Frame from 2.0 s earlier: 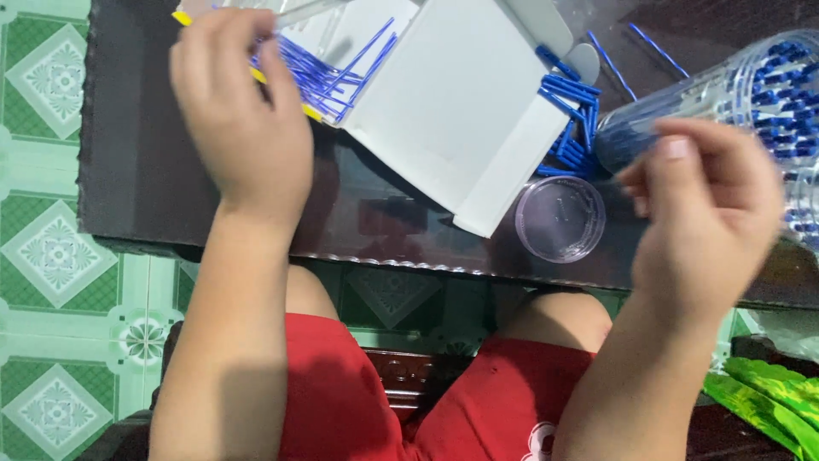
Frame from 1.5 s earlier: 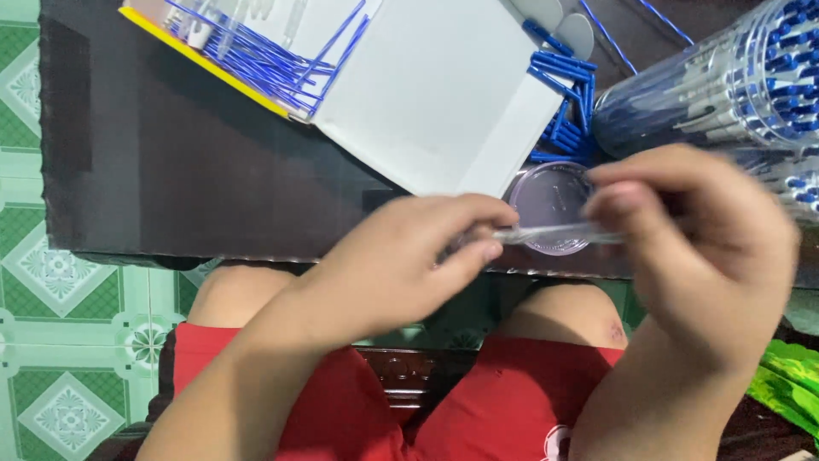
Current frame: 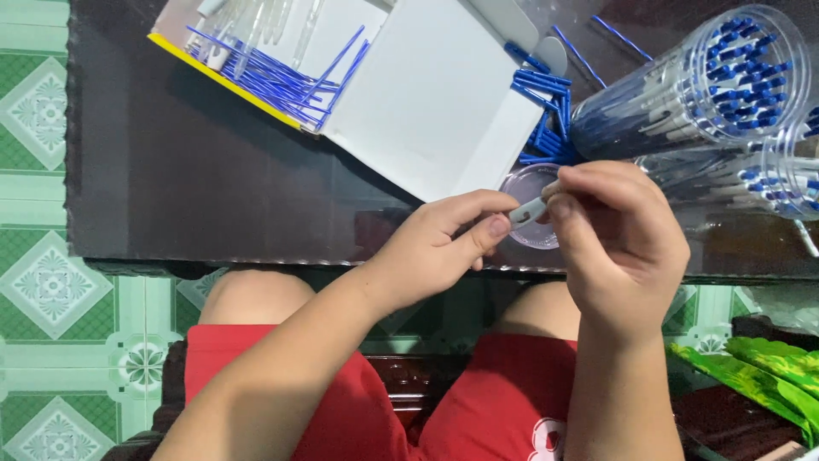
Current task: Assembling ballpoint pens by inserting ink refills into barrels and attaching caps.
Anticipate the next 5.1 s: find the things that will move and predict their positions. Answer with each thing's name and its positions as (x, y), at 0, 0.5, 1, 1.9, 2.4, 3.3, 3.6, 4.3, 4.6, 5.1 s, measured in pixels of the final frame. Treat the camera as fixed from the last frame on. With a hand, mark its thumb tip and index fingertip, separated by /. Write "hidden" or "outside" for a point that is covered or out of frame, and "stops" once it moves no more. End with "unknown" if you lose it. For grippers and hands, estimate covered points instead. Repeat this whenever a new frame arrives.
clear pen barrel with white clip: (496, 227) (408, 167) (199, 97) hidden hidden (424, 178) (411, 180) (392, 190) (393, 189) (413, 199)
thin blue ink refill: hidden hidden hidden (530, 149) (582, 181) hidden hidden hidden hidden hidden
blue pen plunger cap: hidden hidden hidden hidden hidden hidden (509, 98) (481, 154) (458, 163) (493, 170)
left hand: (506, 223)/(524, 224) (415, 165)/(437, 143) (180, 81)/(248, 57) (325, 142)/(376, 132) (440, 200)/(467, 202) (434, 176)/(451, 159) (430, 175)/(448, 158) (438, 183)/(448, 169) (439, 173)/(448, 180) (440, 192)/(460, 183)
right hand: (561, 195)/(564, 179) (510, 114)/(492, 89) (335, 51)/(339, 60) (525, 191)/(521, 135) (590, 183)/(566, 177) (527, 117)/(520, 68) (525, 111)/(503, 89) (513, 129)/(526, 121) (469, 158)/(463, 143) (508, 181)/(486, 161)

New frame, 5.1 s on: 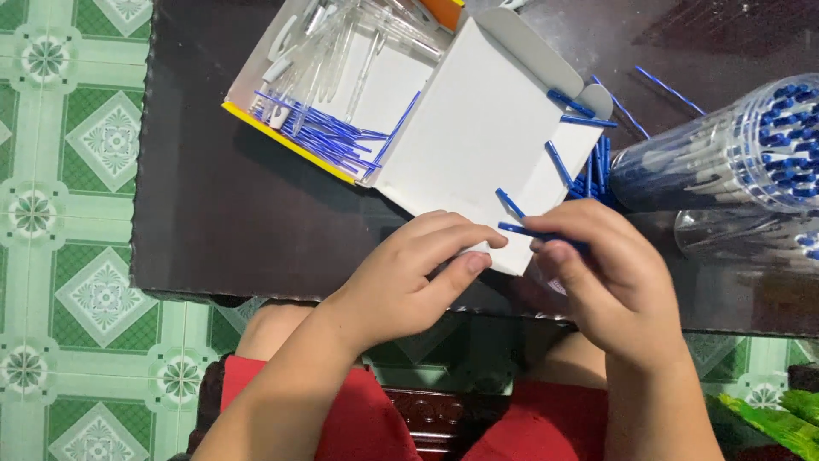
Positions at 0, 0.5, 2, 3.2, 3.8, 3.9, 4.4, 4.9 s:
clear pen barrel with white clip: (454, 260) (461, 263) (443, 249) (458, 244) (446, 247) (449, 254) (455, 256) (737, 223)
blue pen plunger cap: (535, 233) (518, 255) hidden hidden (517, 228) (524, 238) (524, 238) outside
left hand: (483, 257)/(502, 245) (492, 271)/(511, 249) (484, 256)/(495, 233) (448, 256)/(475, 228) (450, 261)/(482, 230) (451, 266)/(480, 230) (459, 272)/(488, 242) (476, 267)/(494, 259)
right hand: (551, 246)/(528, 222) (542, 259)/(525, 248) (512, 229)/(520, 267) (508, 231)/(498, 218) (523, 233)/(520, 222) (531, 245)/(523, 233) (525, 243)/(521, 256) (697, 263)/(687, 257)

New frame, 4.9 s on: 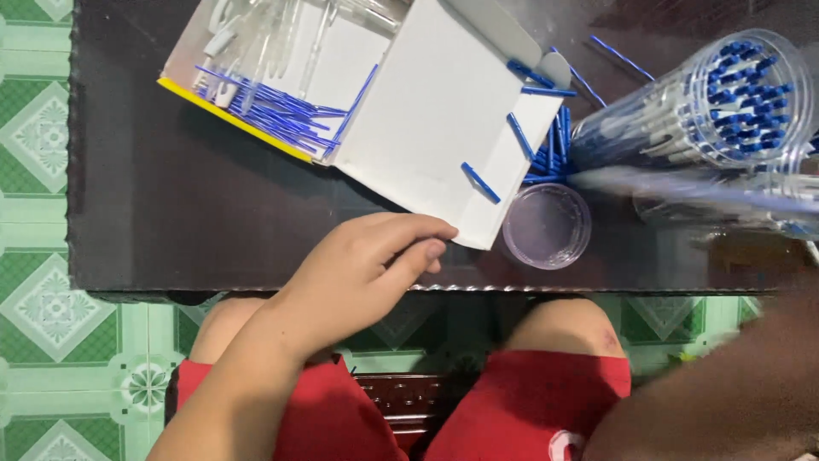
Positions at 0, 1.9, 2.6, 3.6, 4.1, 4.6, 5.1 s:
white and yellow cardboard box: (371, 87) (361, 99) (357, 145) stops
clear pen barrel with white clip: hidden hidden hidden hidden (204, 124) (405, 190) (469, 240)
left hand: (436, 249)/(455, 240) (257, 139)/(256, 172) (252, 177)/(242, 169) (244, 137)/(237, 117) (250, 135)/(261, 98) (379, 225)/(431, 181) (463, 267)/(482, 230)
right hand: (649, 231)/(640, 226) (737, 154)/(731, 142) (531, 290)/(530, 254) (519, 274)/(524, 254) (523, 271)/(524, 249) (556, 264)/(558, 240) (569, 249)/(561, 234)

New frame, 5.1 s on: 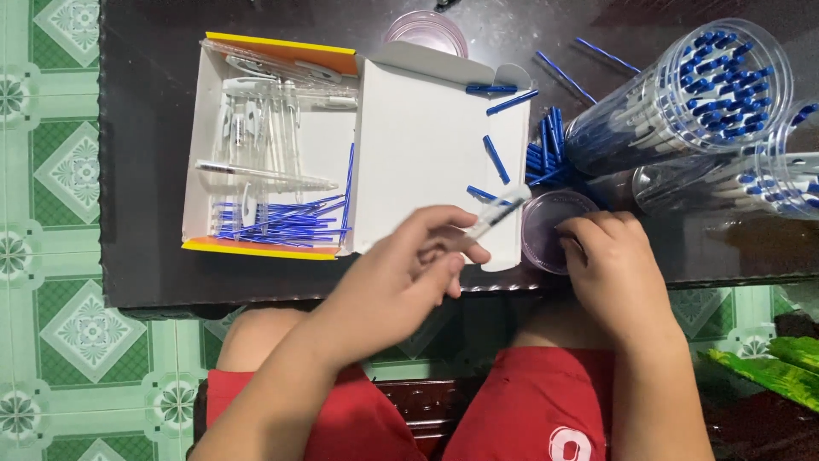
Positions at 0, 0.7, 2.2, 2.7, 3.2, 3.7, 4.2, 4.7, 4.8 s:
clear pen barrel with white clip: (463, 236) (495, 292) hidden hidden hidden (449, 302) (436, 287) (437, 269) (442, 264)
thin blue ink refill: hidden hidden hidden (251, 188) (475, 236) (613, 283) (515, 258) hidden hidden
left hand: (459, 261)/(475, 226) (520, 298)/(531, 281) unknown
right hand: (570, 242)/(561, 228) (567, 234)/(561, 218) (300, 224)/(285, 222) (281, 203)/(277, 202) (465, 259)/(533, 146) (574, 292)/(761, 252) (561, 271)/(572, 219) (511, 214)/(500, 204) (507, 213)/(503, 201)

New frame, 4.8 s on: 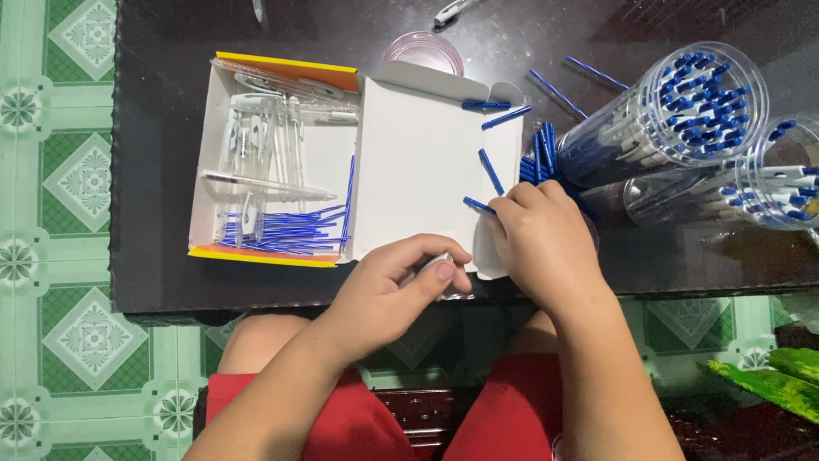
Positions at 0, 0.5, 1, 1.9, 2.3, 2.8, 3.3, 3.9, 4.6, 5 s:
clear pen barrel with white clip: (433, 265) (424, 260) (430, 279) (429, 264) (437, 261) (603, 306) hidden hidden hidden hidden
blue pen plunger cap: (482, 207) (471, 237) (474, 267) (468, 255) hidden hidden hidden hidden hidden hidden
clear pen barrel with white clip: (267, 184) (267, 184) (267, 184) (267, 184) (267, 184) (267, 184) (267, 184) (273, 187) (180, 339) (360, 270)
left hand: (451, 264)/(470, 259) (435, 255)/(472, 233) (437, 286)/(467, 234) (435, 279)/(457, 223) (415, 285)/(451, 222) (459, 308)/(473, 264) (217, 201)/(227, 189) (246, 195)/(261, 181) (189, 351)/(187, 340) (372, 296)/(364, 236)
right hand: (498, 219)/(495, 207) (508, 233)/(483, 220) (495, 268)/(468, 253) (474, 261)/(465, 255) (460, 246)/(474, 271) (655, 352)/(635, 317) unknown

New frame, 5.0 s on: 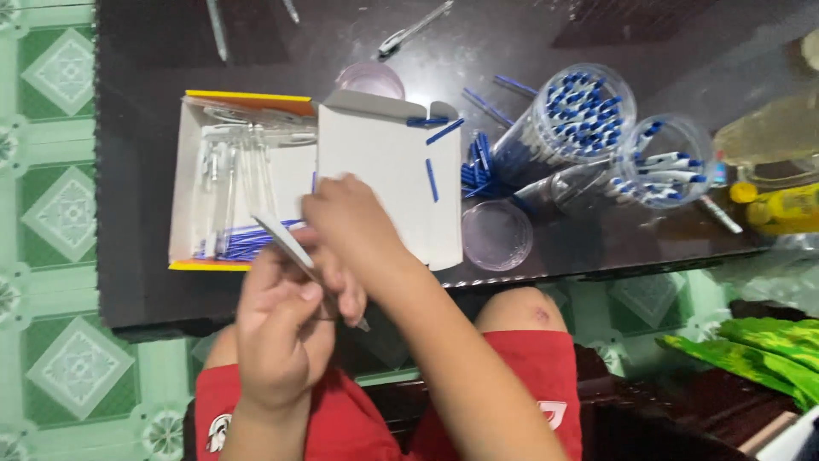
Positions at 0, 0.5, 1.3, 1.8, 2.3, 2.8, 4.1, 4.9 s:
clear pen barrel with white clip: (307, 266) (423, 302) (431, 301) (422, 279) (414, 288) (415, 287) (385, 260) (387, 253)
left hand: (319, 287)/(308, 238) (424, 313)/(442, 301) (437, 298)/(454, 294) (430, 284)/(447, 268) (424, 294)/(437, 274) (428, 291)/(443, 269) (395, 259)/(409, 234) (389, 262)/(399, 225)
right hand: (300, 231)/(317, 226) (544, 255)/(522, 227) (508, 236)/(511, 229) (444, 276)/(444, 269) (442, 277)/(443, 273) (435, 279)/(429, 266) (442, 159)/(446, 149) (422, 188)/(429, 164)

